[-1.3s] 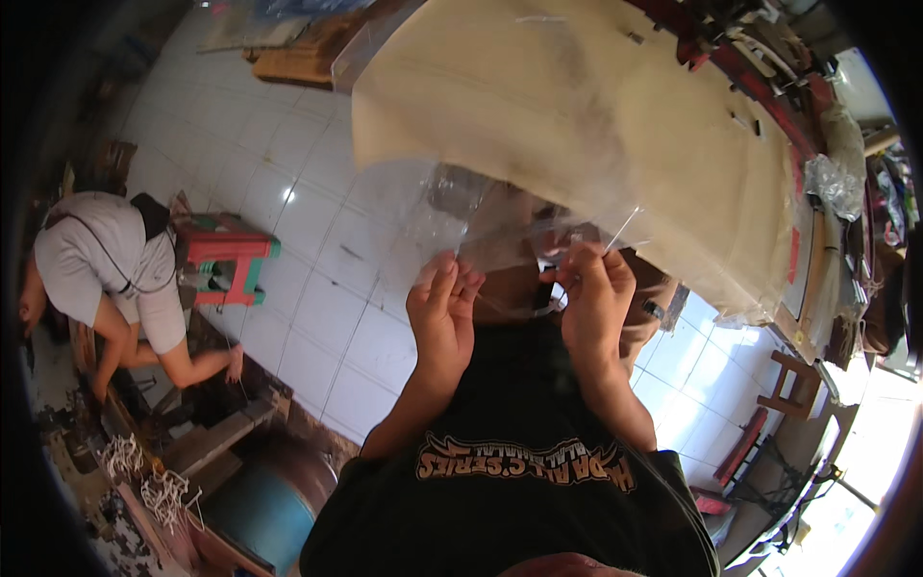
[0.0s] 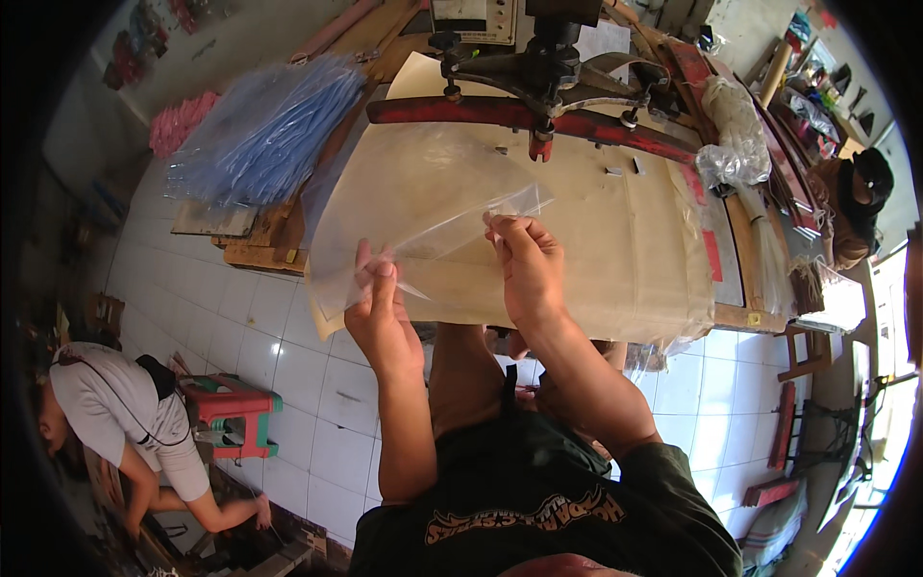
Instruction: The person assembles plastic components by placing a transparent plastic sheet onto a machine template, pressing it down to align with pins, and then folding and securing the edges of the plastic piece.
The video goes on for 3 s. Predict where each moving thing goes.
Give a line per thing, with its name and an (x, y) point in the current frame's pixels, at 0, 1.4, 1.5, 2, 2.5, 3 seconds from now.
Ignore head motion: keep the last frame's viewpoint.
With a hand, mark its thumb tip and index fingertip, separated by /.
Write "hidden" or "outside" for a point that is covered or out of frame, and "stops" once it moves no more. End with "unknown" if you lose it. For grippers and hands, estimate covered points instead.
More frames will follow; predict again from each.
transparent plastic sheet: (421, 213) (519, 157) stops
left hand: (384, 265)/(387, 259) (431, 148)/(434, 161) (432, 149)/(435, 160) (436, 144)/(435, 155) (440, 146)/(439, 149) (438, 157)/(425, 144)
right hand: (500, 219)/(498, 228) (575, 164)/(573, 167) (574, 164)/(572, 168) (577, 163)/(574, 168) (578, 164)/(576, 168) (588, 162)/(578, 171)

